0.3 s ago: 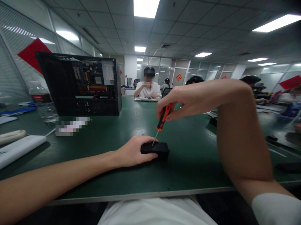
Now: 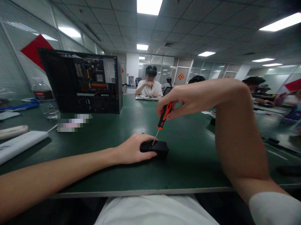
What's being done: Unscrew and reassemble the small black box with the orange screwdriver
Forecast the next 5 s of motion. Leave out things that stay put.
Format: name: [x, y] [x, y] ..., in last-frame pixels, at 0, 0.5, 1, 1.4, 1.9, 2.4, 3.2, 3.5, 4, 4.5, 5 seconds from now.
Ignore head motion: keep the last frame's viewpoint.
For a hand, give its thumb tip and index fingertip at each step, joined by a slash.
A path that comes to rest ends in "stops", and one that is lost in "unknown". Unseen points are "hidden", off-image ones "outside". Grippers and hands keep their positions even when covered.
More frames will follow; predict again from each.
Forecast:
orange and black screwdriver: [161, 123] [160, 122] [159, 122] [160, 122] [160, 121] [161, 122] [161, 122] [161, 123] [163, 124] [157, 124] [153, 124]
flat black box lid: [155, 146] [154, 144] [155, 143] [155, 143] [155, 144] [156, 145] [157, 145] stops
left hand: [156, 156]/[159, 144] [154, 155]/[158, 142] [154, 154]/[159, 141] [154, 154]/[159, 141] [155, 154]/[159, 141] [155, 151]/[160, 142] [156, 142]/[160, 148] [157, 142]/[160, 149] [156, 144]/[160, 150] [155, 145]/[160, 149] [154, 146]/[158, 150]
right hand: [167, 122]/[162, 123] [167, 116]/[161, 119] [165, 117]/[159, 119] [167, 120]/[162, 121] [165, 119]/[161, 120] [166, 118]/[160, 120] [165, 117]/[160, 117] [166, 118]/[163, 119] [168, 122]/[167, 121] [150, 113]/[153, 116] [148, 125]/[143, 119]

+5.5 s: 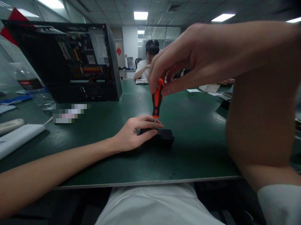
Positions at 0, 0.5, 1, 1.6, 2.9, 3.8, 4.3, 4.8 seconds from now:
orange and black screwdriver: [156, 110] [156, 111] [171, 102] [170, 103] [164, 104] [162, 108] [167, 109] [168, 114]
small black box with green circuit board: [160, 138] [160, 139] [160, 138] [158, 138] [158, 139] [159, 140] [157, 142] [152, 143]
flat black box lid: [160, 133] [162, 134] [159, 133] [158, 133] [157, 134] [160, 135] [157, 137] [152, 138]
left hand: [157, 131]/[164, 131] [159, 132]/[163, 135] [162, 139]/[163, 130] [162, 140]/[162, 131] [160, 140]/[162, 131] [168, 127]/[169, 132] [166, 130]/[167, 134] [161, 134]/[160, 141]
right hand: [156, 87]/[152, 91] [158, 96]/[154, 94] [180, 75]/[176, 93] [173, 88]/[166, 86] [160, 89]/[165, 91] [164, 97]/[164, 94] [172, 106]/[162, 100] [169, 116]/[186, 105]

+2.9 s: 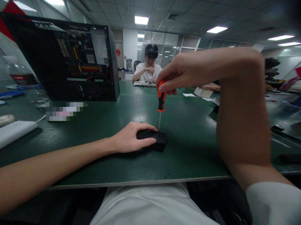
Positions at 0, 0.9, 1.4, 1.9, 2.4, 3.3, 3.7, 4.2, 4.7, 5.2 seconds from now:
orange and black screwdriver: [161, 106] [159, 110] [163, 111] [165, 116] [177, 120] [180, 131] [177, 136] [176, 140] [173, 131] [171, 131]
small black box with green circuit board: [154, 140] [155, 141] [153, 142] [148, 143] [148, 144] [148, 144] [149, 145] [148, 142] [150, 139] [151, 138]
flat black box lid: [153, 135] [156, 136] [153, 138] [149, 139] [148, 140] [149, 141] [149, 141] [149, 138] [151, 134] [152, 131]
left hand: [156, 141]/[158, 133] [164, 129]/[164, 134] [162, 131]/[163, 135] [157, 136]/[156, 142] [155, 160]/[161, 142] [156, 158]/[161, 144] [157, 156]/[161, 142] [160, 152]/[161, 139] [152, 144]/[155, 132] [149, 140]/[151, 128]
right hand: [158, 92]/[162, 94] [161, 100]/[161, 97] [169, 108]/[159, 102] [165, 118]/[181, 108] [176, 127]/[187, 120] [178, 138]/[181, 138] [174, 141]/[178, 138] [175, 142]/[164, 137] [174, 136]/[163, 128] [172, 135]/[166, 131]

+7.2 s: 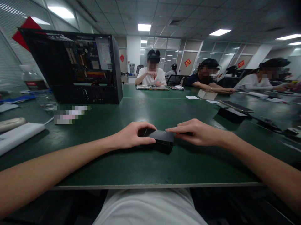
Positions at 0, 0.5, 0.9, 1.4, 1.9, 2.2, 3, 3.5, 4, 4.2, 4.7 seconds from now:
orange and black screwdriver: [177, 133] [174, 131] [172, 129] [169, 127] [162, 145] stops
small black box with green circuit board: [159, 144] [160, 144] [161, 143] [158, 142] [157, 141] [201, 111] [255, 128] stops
flat black box lid: [159, 135] [159, 135] [160, 135] [144, 125] [143, 125] [149, 123] [157, 140] [158, 136] [230, 111] [274, 114] [274, 125]
left hand: [157, 142]/[157, 133] [157, 142]/[157, 133] [158, 142]/[157, 133] [145, 121]/[140, 129] [143, 123]/[140, 127] [148, 121]/[145, 126] [158, 138]/[156, 138] [157, 137]/[158, 136] [156, 149]/[165, 145] stops
right hand: [178, 136]/[165, 132] [173, 135]/[160, 131] [172, 138]/[161, 134] [171, 130]/[165, 128] [156, 150]/[150, 132] [199, 116]/[198, 101] [174, 124]/[171, 126] [156, 133]/[158, 139] [222, 112]/[218, 107] [277, 118]/[281, 116] [264, 127]/[269, 126]

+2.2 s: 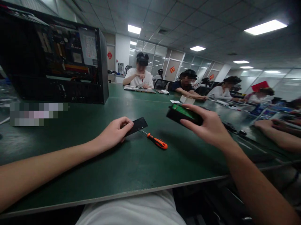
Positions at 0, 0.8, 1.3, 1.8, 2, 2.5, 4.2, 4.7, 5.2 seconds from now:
orange and black screwdriver: [153, 139] [153, 139] [153, 139] [153, 139] [153, 139] [153, 139] [153, 139] [145, 150] [145, 143]
small black box with green circuit board: [184, 116] [225, 132] stops
flat black box lid: [136, 126] [144, 143] [145, 140] [206, 116] [234, 120] [233, 128] hidden hidden hidden
small black box: [206, 120] [206, 120] [206, 120] [206, 120] [206, 120] [206, 120] [206, 120] [206, 120] [200, 116]
left hand: [136, 124]/[132, 129] [145, 141]/[143, 141] [144, 141]/[145, 140] [143, 153]/[151, 148] [143, 153]/[152, 148] [142, 154]/[153, 148] [142, 154]/[153, 148] [141, 153]/[151, 148] [142, 145]/[146, 142]
right hand: [182, 120]/[181, 106] [160, 127]/[158, 129] [143, 136]/[145, 142] [200, 116]/[196, 112] [236, 123]/[238, 121] [228, 129]/[231, 128] [228, 110]/[227, 115] [213, 119]/[217, 123] [194, 114]/[198, 114]

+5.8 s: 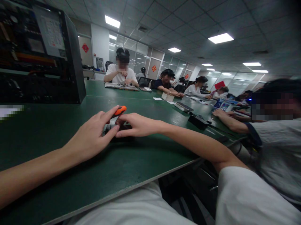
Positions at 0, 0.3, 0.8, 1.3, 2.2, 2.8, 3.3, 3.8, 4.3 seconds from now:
orange and black screwdriver: [116, 114] [124, 112] [133, 105] [129, 109] [129, 110] [128, 111] [122, 112] [132, 109] [132, 109]
small black box: [120, 131] [122, 133] [121, 134] [124, 135] [123, 136] stops
left hand: [118, 126]/[118, 106] [122, 131]/[123, 110] [122, 138]/[123, 129] [123, 140]/[123, 132] [124, 138]/[123, 132] [124, 139]/[124, 132] [124, 138]/[124, 131] [129, 141]/[129, 132] [128, 140]/[130, 131]
right hand: [115, 138]/[118, 130] [116, 116]/[117, 115] [132, 94]/[138, 96] [127, 98]/[133, 100] [127, 100]/[132, 101] [127, 102]/[130, 102] [125, 107]/[122, 108] [132, 105]/[130, 105] [133, 103]/[130, 105]

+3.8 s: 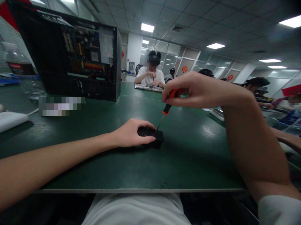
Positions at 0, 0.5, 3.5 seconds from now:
orange and black screwdriver: [166, 109] [166, 109] [181, 129]
right hand: [168, 105]/[164, 105] [169, 103]/[164, 105] [178, 116]/[179, 120]

